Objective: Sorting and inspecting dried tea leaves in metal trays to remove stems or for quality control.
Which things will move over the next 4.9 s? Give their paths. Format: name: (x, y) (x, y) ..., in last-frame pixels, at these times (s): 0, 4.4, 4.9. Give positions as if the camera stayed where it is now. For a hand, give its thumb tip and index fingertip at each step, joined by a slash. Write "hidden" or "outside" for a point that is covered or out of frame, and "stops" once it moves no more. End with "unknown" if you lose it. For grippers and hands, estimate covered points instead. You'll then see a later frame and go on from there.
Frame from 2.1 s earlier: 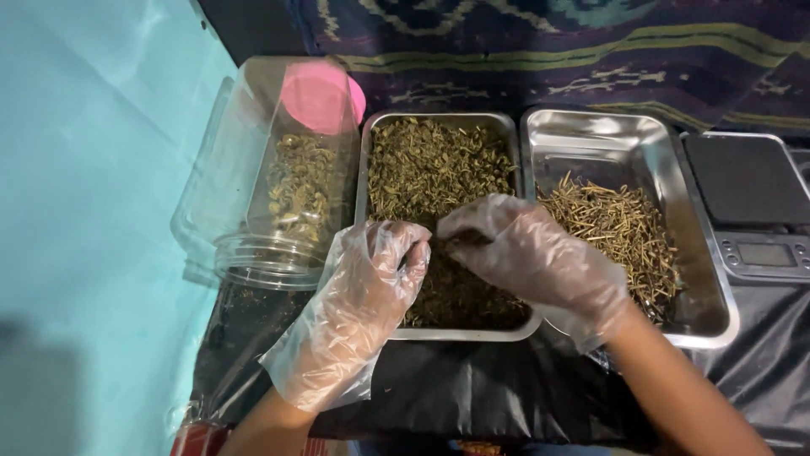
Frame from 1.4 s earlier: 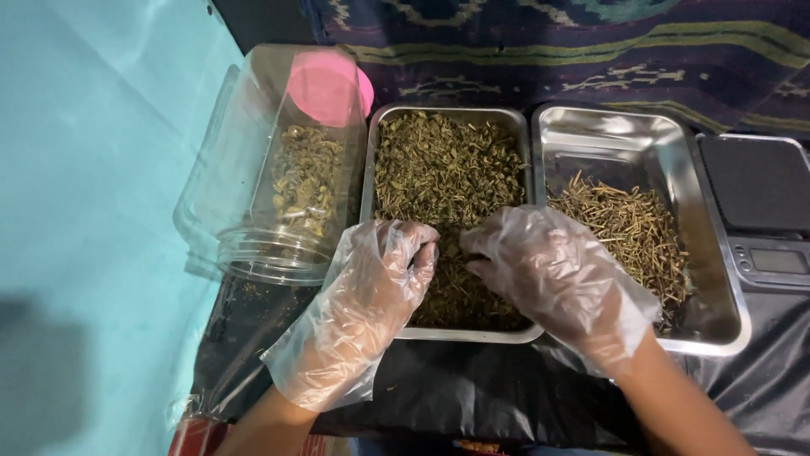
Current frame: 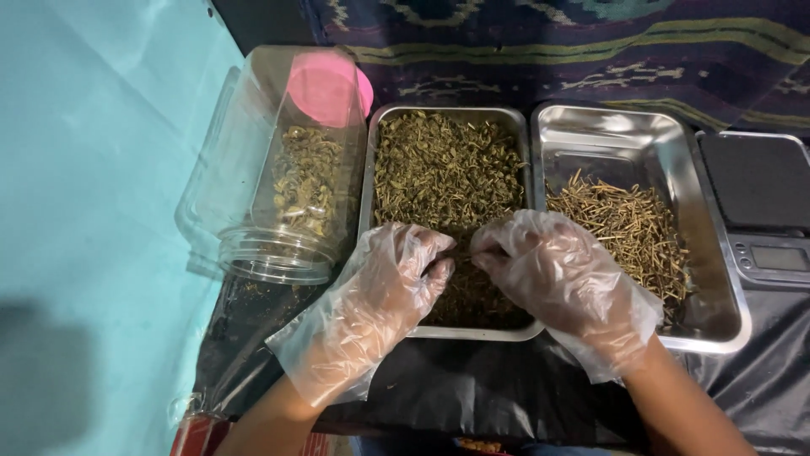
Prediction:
left hand: (444, 263)/(444, 239) (430, 246)/(437, 234) (464, 267)/(464, 247)
right hand: (483, 256)/(479, 258) (556, 268)/(531, 248) (560, 266)/(535, 240)

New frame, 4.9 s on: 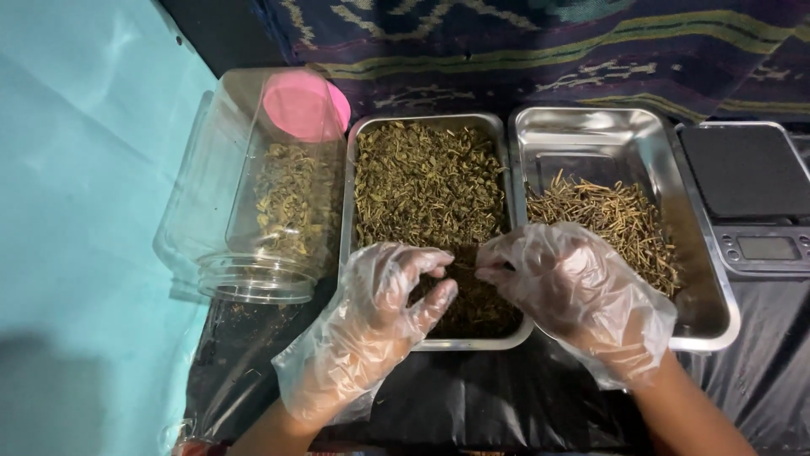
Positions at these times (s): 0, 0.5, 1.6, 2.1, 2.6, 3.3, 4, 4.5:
left hand: (447, 276)/(446, 257) (428, 272)/(426, 266) (411, 261)/(416, 246) (394, 249)/(398, 240) (399, 253)/(401, 242) (400, 256)/(403, 243) (402, 255)/(403, 240) (434, 270)/(425, 258)
right hand: (547, 269)/(521, 244) (647, 176)/(612, 171) (535, 258)/(501, 249) (473, 231)/(423, 217) (457, 271)/(422, 239) (627, 135)/(488, 192) (522, 253)/(469, 217) (517, 209)/(476, 204)

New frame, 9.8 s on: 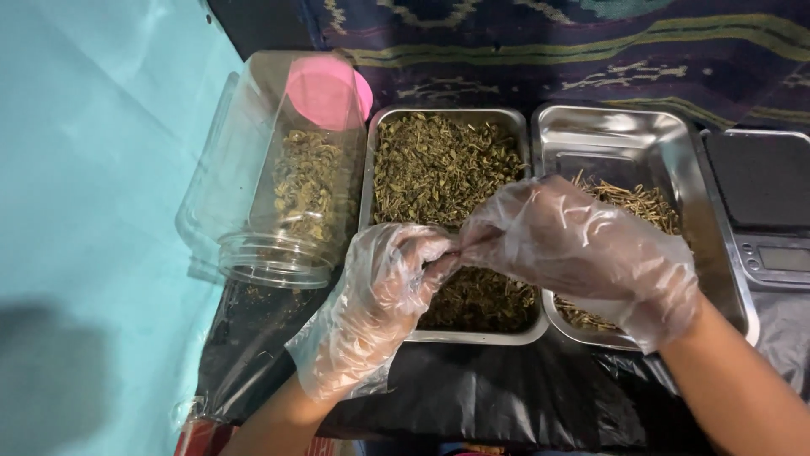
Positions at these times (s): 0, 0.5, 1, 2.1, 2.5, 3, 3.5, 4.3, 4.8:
right hand: (548, 211)/(478, 228) (539, 199)/(485, 220) (542, 181)/(521, 185) (565, 234)/(566, 235) (532, 227)/(529, 218) (517, 190)/(504, 182) (484, 242)/(479, 249) (534, 186)/(467, 210) (528, 221)/(526, 212)

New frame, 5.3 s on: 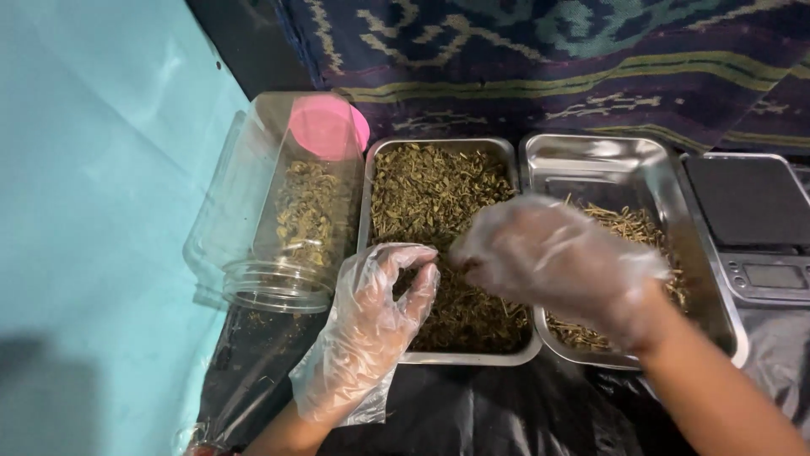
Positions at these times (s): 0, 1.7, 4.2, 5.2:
left hand: (430, 263)/(429, 254) (413, 258)/(419, 250) (424, 268)/(428, 253) (449, 276)/(445, 268)
right hand: (519, 213)/(468, 219) (512, 216)/(493, 199) (535, 283)/(466, 252) (506, 240)/(458, 273)

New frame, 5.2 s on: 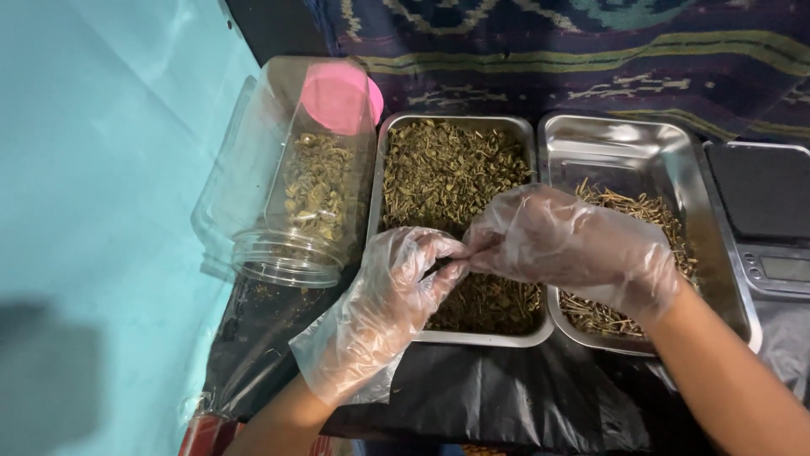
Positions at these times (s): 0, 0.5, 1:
left hand: (461, 259)/(458, 251) (445, 251)/(451, 242) (447, 242)/(446, 243)
right hand: (519, 225)/(468, 257) (471, 262)/(467, 254) (590, 240)/(593, 217)

